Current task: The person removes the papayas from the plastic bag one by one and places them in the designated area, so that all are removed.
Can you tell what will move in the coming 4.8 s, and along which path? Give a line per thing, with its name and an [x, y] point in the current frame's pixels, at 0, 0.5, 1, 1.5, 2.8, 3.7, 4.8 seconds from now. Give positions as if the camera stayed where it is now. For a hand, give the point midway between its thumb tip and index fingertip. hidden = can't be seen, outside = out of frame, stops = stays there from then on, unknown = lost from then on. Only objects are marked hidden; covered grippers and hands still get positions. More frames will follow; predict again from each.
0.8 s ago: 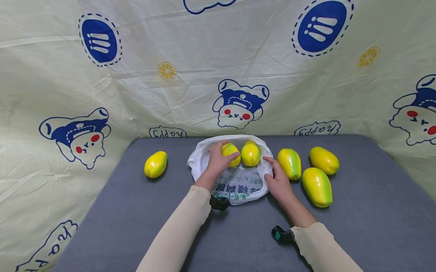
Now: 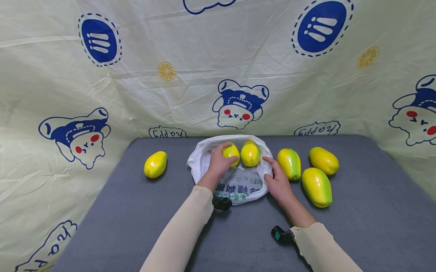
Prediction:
yellow-green papaya: [230, 154] [231, 154] [227, 151] [205, 146] [179, 158] stops
left hand: [242, 150] [241, 149] [237, 148] [215, 144] [189, 155] [188, 156] [221, 140]

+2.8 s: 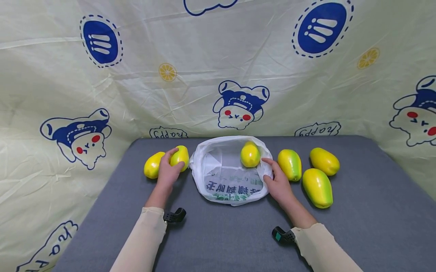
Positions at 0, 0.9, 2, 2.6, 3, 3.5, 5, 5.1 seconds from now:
yellow-green papaya: [250, 154] [250, 154] [250, 154] [250, 154] [250, 154] [251, 154] [218, 156] [211, 158]
left hand: [189, 155] [188, 157] [221, 140] [248, 146] [256, 148] [260, 150] [227, 157] [220, 159]

